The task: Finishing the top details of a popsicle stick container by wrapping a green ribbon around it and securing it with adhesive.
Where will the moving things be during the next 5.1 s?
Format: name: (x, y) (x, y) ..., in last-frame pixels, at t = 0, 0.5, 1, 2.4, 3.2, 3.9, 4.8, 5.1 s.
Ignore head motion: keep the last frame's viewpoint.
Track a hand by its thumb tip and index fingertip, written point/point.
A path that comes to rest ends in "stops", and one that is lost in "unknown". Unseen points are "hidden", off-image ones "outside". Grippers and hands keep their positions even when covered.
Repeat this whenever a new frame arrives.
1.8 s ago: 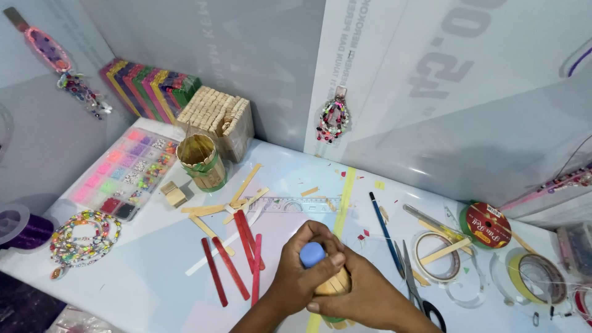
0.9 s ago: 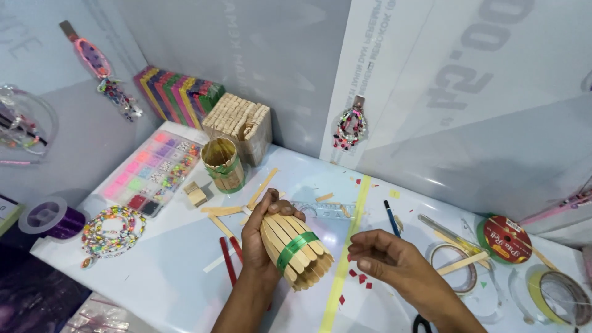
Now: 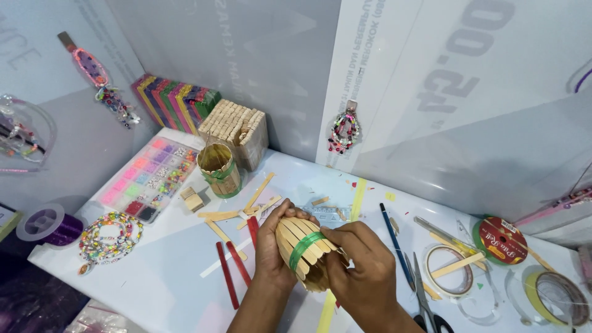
popsicle stick container with green ribbon: (305, 251) (295, 244) (318, 253) (336, 271) (330, 284) (323, 277) (331, 261) (327, 261)
blue bottle cap: hidden hidden (277, 218) (316, 230) (320, 244) (304, 240) (313, 237) (311, 238)
left hand: (289, 199)/(288, 213) (280, 196)/(279, 207) (298, 207)/(287, 200) (342, 227)/(332, 218) (339, 239)/(349, 217) (343, 236)/(325, 232) (337, 281)/(332, 190) (353, 252)/(342, 205)
right hand: (340, 244)/(325, 230) (331, 238)/(312, 227) (323, 289)/(319, 230) (321, 300)/(324, 261) (315, 291)/(307, 238) (305, 305)/(309, 263) (314, 291)/(305, 241) (321, 285)/(306, 240)

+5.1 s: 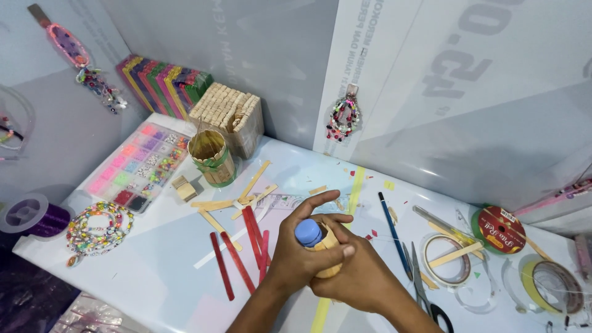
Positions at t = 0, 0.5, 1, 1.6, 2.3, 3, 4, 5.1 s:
popsicle stick container with green ribbon: (325, 256) (322, 251) (322, 253) (322, 260) (322, 251) (326, 255) (333, 269) (348, 253)
blue bottle cap: (308, 231) (294, 221) (302, 229) (294, 230) (297, 225) (301, 228) (317, 244) hidden
left hand: (352, 248)/(341, 198) (326, 228)/(324, 192) (339, 229)/(333, 206) (329, 231)/(315, 203) (331, 215)/(308, 191) (340, 219)/(318, 199) (353, 251)/(334, 216) (318, 218)/(308, 226)
right hand: (318, 281)/(302, 233) (310, 289)/(309, 220) (316, 277)/(301, 216) (309, 294)/(318, 245) (313, 265)/(331, 235) (316, 278)/(322, 241) (324, 285)/(303, 246) (332, 266)/(333, 233)

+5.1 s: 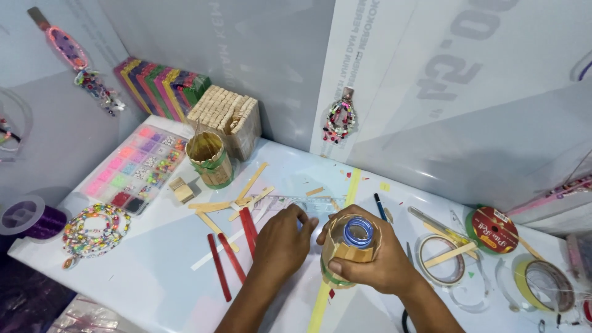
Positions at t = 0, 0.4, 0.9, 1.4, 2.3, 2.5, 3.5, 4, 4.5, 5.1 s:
popsicle stick container with green ribbon: (345, 252) (355, 247) (337, 253) (341, 263) (329, 261) (328, 257) (322, 264) (332, 268) (324, 264) (300, 238)
left hand: (315, 219)/(305, 227) (304, 210)/(308, 200) (374, 289)/(378, 235) (382, 279)/(364, 266) (361, 247)/(346, 256) (360, 243)/(343, 256) (363, 259)/(342, 267) (380, 266)/(352, 267) (368, 260)/(351, 260) (268, 193)/(272, 210)
right hand: (329, 265)/(330, 233) (345, 254)/(338, 227) (322, 277)/(310, 247) (319, 276)/(328, 217) (355, 269)/(345, 198) (345, 281)/(337, 206) (317, 260)/(306, 230) (317, 255)/(313, 219) (314, 257)/(305, 231) (338, 278)/(346, 194)

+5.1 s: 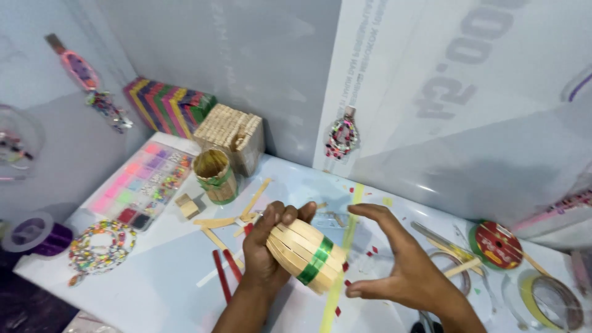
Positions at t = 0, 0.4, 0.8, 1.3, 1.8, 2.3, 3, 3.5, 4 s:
popsicle stick container with green ribbon: (304, 253) (307, 265) (318, 263) (273, 234) (276, 243) (263, 247) (259, 236) (280, 243) (280, 250)
left hand: (272, 209)/(276, 226) (281, 216)/(284, 235) (306, 230)/(306, 243) (236, 188)/(247, 202) (244, 191)/(255, 208) (228, 200)/(239, 215) (218, 202)/(230, 211) (248, 204)/(258, 214) (248, 200)/(257, 216)
right hand: (342, 293)/(348, 209) (335, 293)/(335, 222) (310, 296)/(322, 237) (299, 294)/(321, 228) (267, 278)/(288, 215) (239, 269)/(283, 205) (264, 278)/(306, 197) (262, 264)/(281, 213) (262, 282)/(287, 230)

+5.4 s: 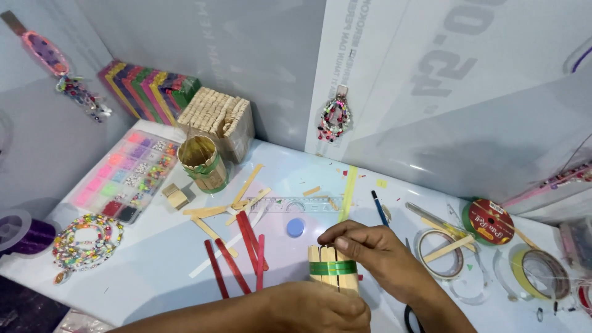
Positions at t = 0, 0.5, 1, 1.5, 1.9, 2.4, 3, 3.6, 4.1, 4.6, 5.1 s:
popsicle stick container with green ribbon: (333, 273) (338, 273) (329, 243) (340, 239) (364, 241) (347, 234) (314, 210) (316, 207) (322, 210) (323, 211) (335, 235)
left hand: (359, 327)/(349, 322) (367, 324)/(354, 326) (391, 297)/(366, 298) outside/(397, 291) (349, 231)/(334, 182) (364, 234)/(352, 206) (325, 198)/(328, 180) (338, 202)/(337, 186) (348, 210)/(343, 191) (349, 210)/(344, 199) (360, 233)/(355, 213)
right hand: (337, 240)/(343, 264) (348, 238)/(337, 261) (339, 229)/(360, 246) (341, 224)/(356, 237) (372, 228)/(347, 189) (367, 217)/(355, 199) (344, 220)/(342, 195) (315, 247)/(314, 241) (311, 242)/(313, 235) (313, 247)/(315, 239) (365, 201)/(354, 192)

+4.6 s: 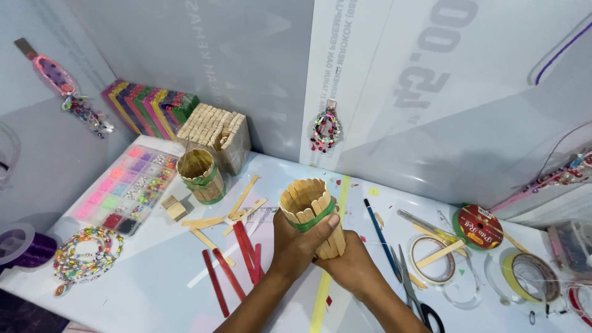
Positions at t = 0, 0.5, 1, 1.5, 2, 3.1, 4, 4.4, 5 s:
popsicle stick container with green ribbon: (314, 218) (325, 240) (323, 245) (325, 243) (312, 233) (325, 233) (322, 243) stops
left hand: (337, 216)/(333, 205) (348, 237)/(344, 219) (347, 238)/(343, 225) (348, 235)/(347, 223) (329, 221)/(332, 216) (349, 237)/(343, 230) (343, 252)/(316, 185) (344, 251)/(315, 184) (344, 246)/(318, 188)
right hand: (305, 254)/(308, 246) (352, 207)/(342, 198) (333, 216)/(334, 225) (334, 212)/(332, 217) (328, 256)/(338, 241) (319, 275)/(315, 258) (303, 299)/(297, 254) (318, 281)/(313, 265) (314, 284)/(298, 257)

